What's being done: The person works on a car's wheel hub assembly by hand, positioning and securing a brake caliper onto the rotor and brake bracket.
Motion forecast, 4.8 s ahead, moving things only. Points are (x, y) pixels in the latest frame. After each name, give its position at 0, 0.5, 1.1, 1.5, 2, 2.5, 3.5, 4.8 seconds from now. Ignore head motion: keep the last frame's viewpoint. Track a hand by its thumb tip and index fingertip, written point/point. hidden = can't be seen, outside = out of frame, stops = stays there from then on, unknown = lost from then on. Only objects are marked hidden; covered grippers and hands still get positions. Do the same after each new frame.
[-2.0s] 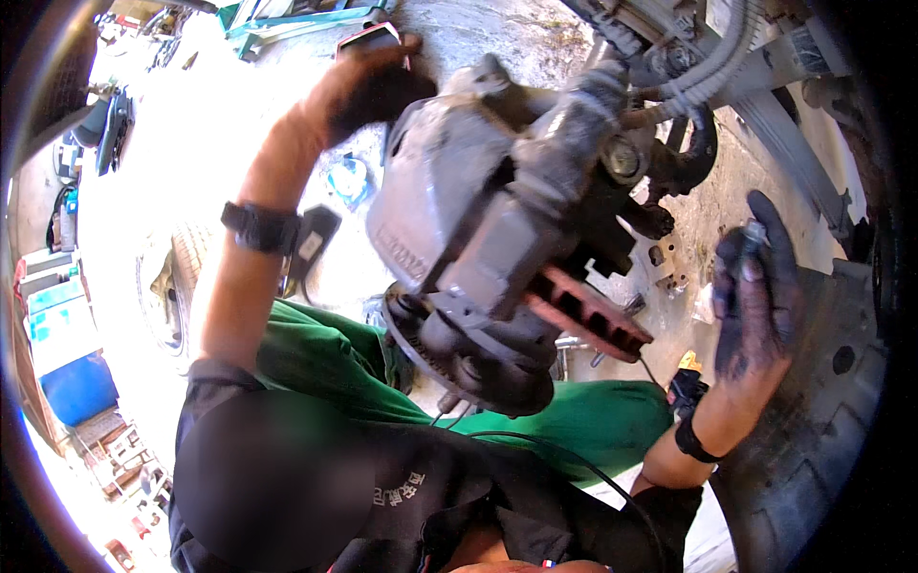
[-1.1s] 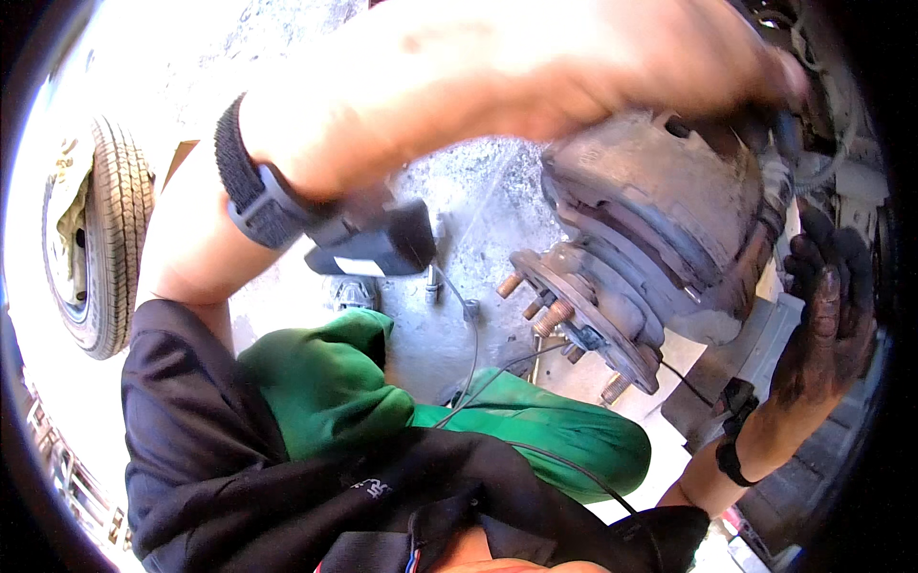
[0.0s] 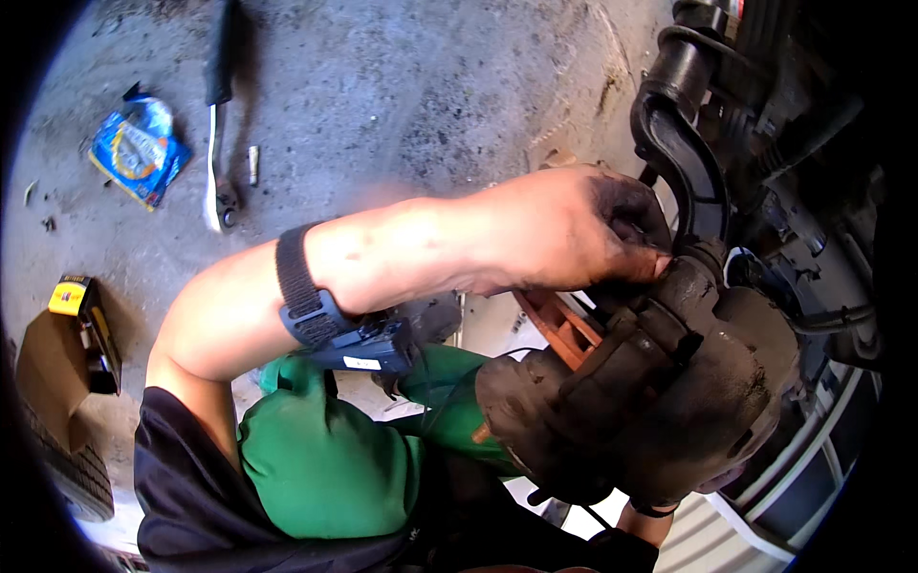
brake caliper, rotor and hub assembly: (638, 372) (645, 382) (649, 380) (652, 382) (684, 390) (677, 398) (630, 359) (630, 359)
wheel speed sensor with ribbed cable: hidden hidden hidden hidden hidden hidden (734, 166) (774, 234)
left hand: (656, 269)/(655, 249) (619, 277)/(646, 248) (614, 259)/(648, 226) (629, 265)/(658, 228) (724, 175)/(718, 170) (808, 220)/(796, 195) (808, 237)/(821, 172) (827, 268)/(821, 210)
right hand: (705, 457)/(729, 406) (710, 451)/(730, 404) (731, 427)/(744, 381) (721, 426)/(741, 384) (736, 426)/(747, 362) (737, 420)/(750, 376) (730, 247)/(747, 220) (767, 279)/(800, 285)

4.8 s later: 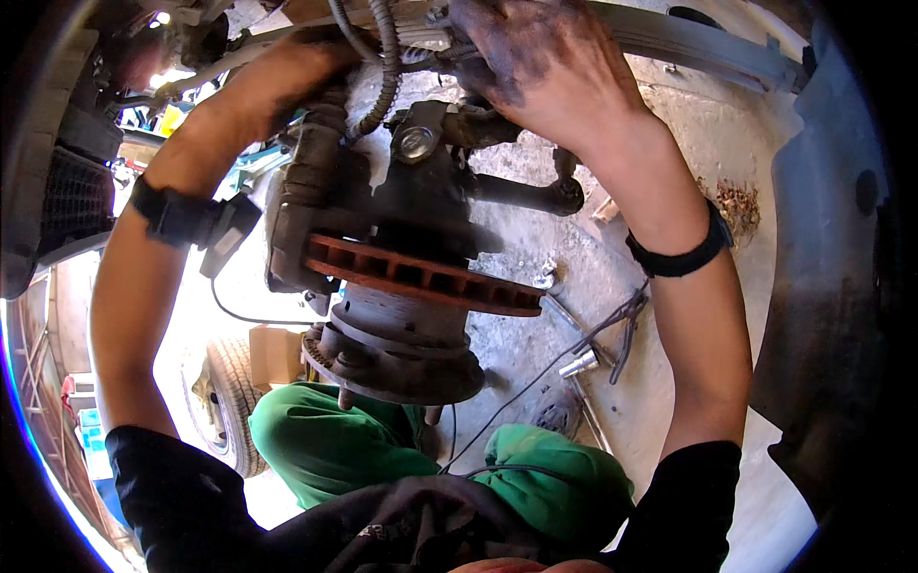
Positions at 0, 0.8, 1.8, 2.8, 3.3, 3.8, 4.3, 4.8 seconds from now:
brake caliper, rotor and hub assembly: (387, 251) (383, 259) (366, 287) (390, 259) (384, 260) (388, 260) (375, 267) (381, 263)
wheel speed sensor with ribbed cable: (445, 60) (475, 140) (464, 139) (458, 134) stops
left hand: (351, 55)/(372, 50) (282, 154)/(285, 120) (207, 181)/(275, 180) (241, 150)/(263, 113) (282, 146)/(293, 114) (264, 140)/(278, 114) (249, 167)/(254, 122) (246, 163)/(256, 122)
right hand: (497, 47)/outside (498, 209)/(493, 163) (482, 220)/(492, 173) (492, 247)/(482, 198) (497, 232)/(485, 198) (489, 222)/(473, 194) (478, 224)/(465, 201) (478, 223)/(472, 204)

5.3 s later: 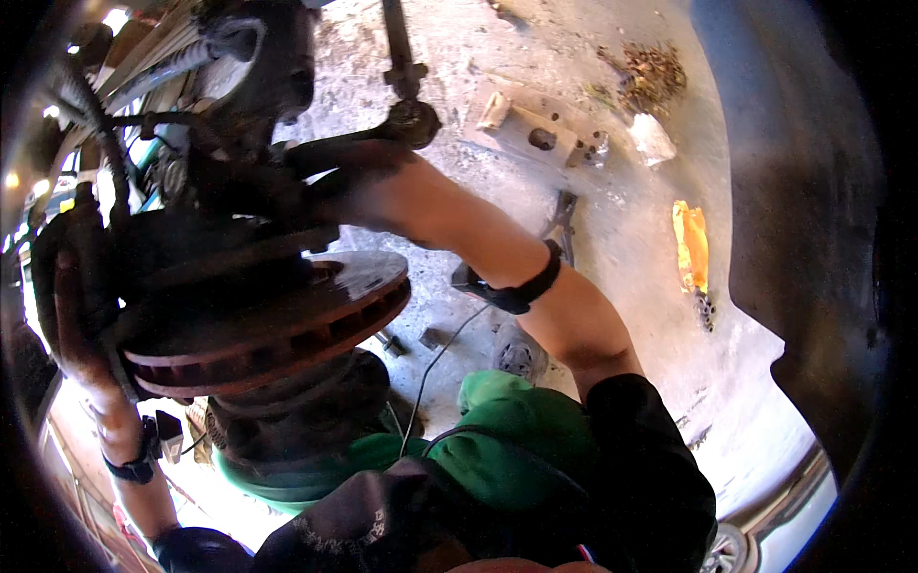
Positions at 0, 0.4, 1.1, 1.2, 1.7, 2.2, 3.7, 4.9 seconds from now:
brake caliper, rotor and hub assembly: (241, 298) (218, 309) (202, 309) (201, 313) (203, 313) (203, 306) (223, 303) (223, 309)
left hand: (89, 283)/(68, 233) (64, 268)/(68, 230) (72, 251)/(75, 224) (72, 250)/(75, 224) (72, 250)/(77, 222) (72, 251)/(76, 224) (64, 260)/(67, 227) (55, 275)/(65, 230)
right hand: (321, 216)/(293, 182) (319, 204)/(290, 175) (327, 206)/(306, 166) (324, 207)/(303, 167) (326, 202)/(298, 161) (325, 200)/(298, 162) (326, 200)/(296, 163) (323, 213)/(293, 180)

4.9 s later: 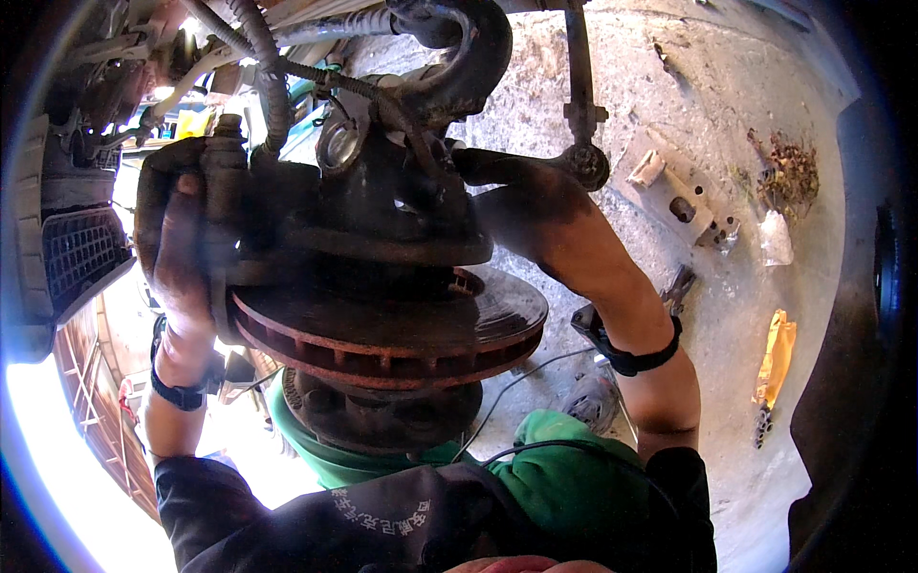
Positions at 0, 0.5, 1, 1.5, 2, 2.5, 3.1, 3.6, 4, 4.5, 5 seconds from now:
brake caliper, rotor and hub assembly: (359, 279) (362, 280) (360, 281) (357, 283) (359, 282) (356, 285) (354, 289) (358, 283) (359, 282) (328, 291) (335, 288)
wheel speed sensor with ribbed cable: (404, 122) (404, 122) (404, 122) (404, 122) (404, 122) (424, 128) (420, 124) (417, 119) (437, 123) (319, 143) (439, 130)
left hand: (185, 187)/(208, 149) (187, 186)/(206, 147) (180, 193)/(197, 152) (176, 197)/(192, 152) (180, 205)/(192, 160) (176, 193)/(192, 153) (167, 207)/(190, 159) (189, 204)/(194, 157) (202, 178)/(211, 148) (208, 167)/(219, 149) (211, 167)/(215, 146)
right hand: (482, 225)/(462, 184) (483, 222)/(470, 177) (478, 224)/(463, 186) (484, 217)/(469, 177) (483, 216)/(472, 179) (507, 166)/(499, 146) (492, 146)/(489, 139) (490, 182)/(487, 162) (511, 208)/(496, 170) (530, 171)/(489, 166) (506, 189)/(501, 158)

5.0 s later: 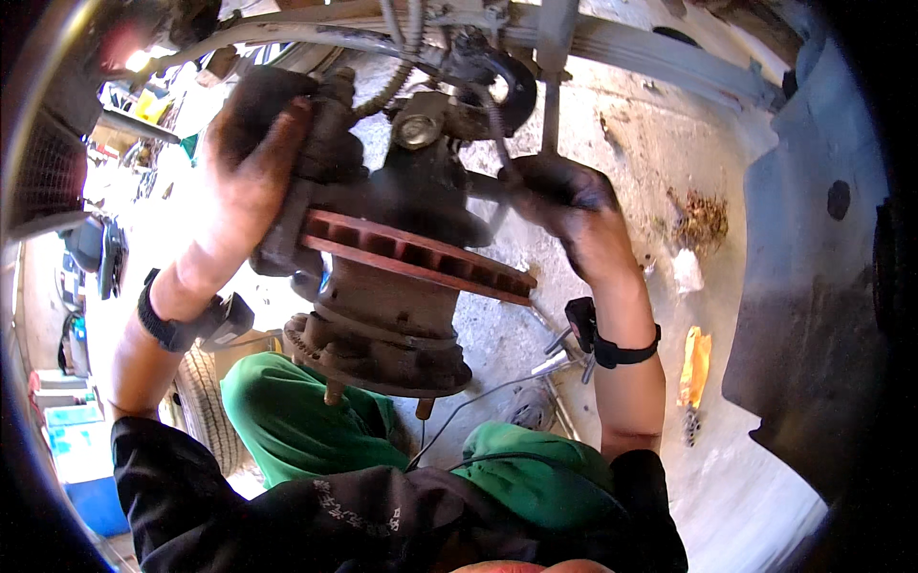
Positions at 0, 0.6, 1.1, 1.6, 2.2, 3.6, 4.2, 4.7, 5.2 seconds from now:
brake caliper, rotor and hub assembly: (380, 244) (384, 249) (366, 249) (372, 253) (364, 271) (369, 266) (372, 261) (385, 249) (387, 252)
wheel speed sensor with ribbed cable: (499, 140) (461, 136) (447, 142) (414, 165) (392, 189) (394, 208) stops
left hand: (303, 106)/(310, 92) (262, 122)/(280, 101) (240, 128)/(268, 112) (235, 143)/(274, 125) (213, 151)/(260, 128) (222, 121)/(278, 102) (227, 123)/(277, 106) (238, 114)/(289, 94) (250, 115)/(290, 95)
right hand: (512, 195)/(505, 176) (485, 202)/(478, 186) (481, 209)/(479, 183) (480, 221)/(480, 192) (477, 244)/(470, 227) (500, 267)/(480, 225) (473, 240)/(467, 224) stops

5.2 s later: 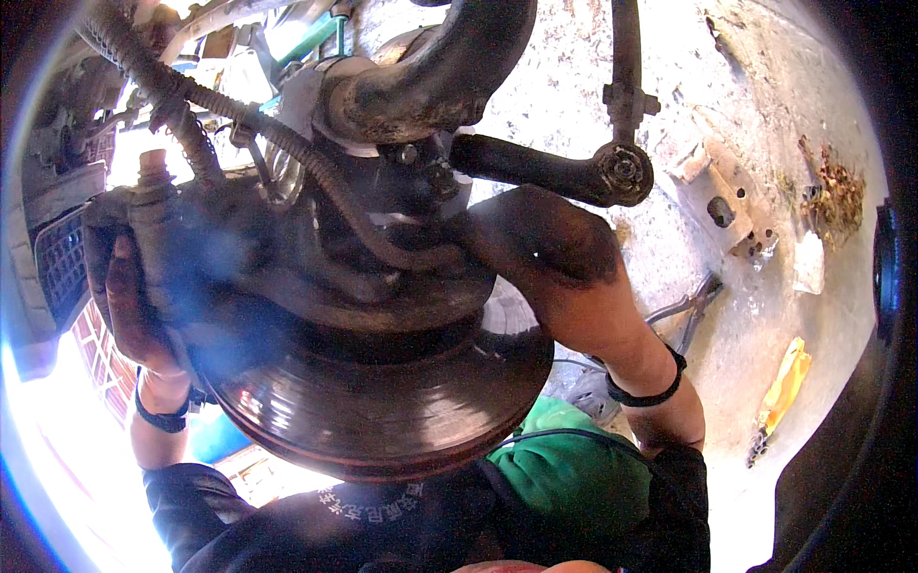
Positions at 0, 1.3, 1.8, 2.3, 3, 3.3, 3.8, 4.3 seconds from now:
brake caliper, rotor and hub assembly: (344, 301) (341, 300) (333, 300) (334, 302) (334, 318) (334, 327) stops
left hand: (118, 256)/(152, 183) (122, 251)/(167, 180) (121, 248)/(166, 183) (122, 251)/(158, 193) (111, 256)/(145, 195) (119, 252)/(167, 197) (129, 255)/(175, 198) (123, 258)/(171, 204)
right hand: (480, 253)/(463, 227) (485, 254)/(462, 233) (477, 258)/(471, 239) (475, 257)/(467, 239) (482, 264)/(469, 242) (486, 264)/(475, 244) (485, 273)/(476, 246) (487, 277)/(473, 244)

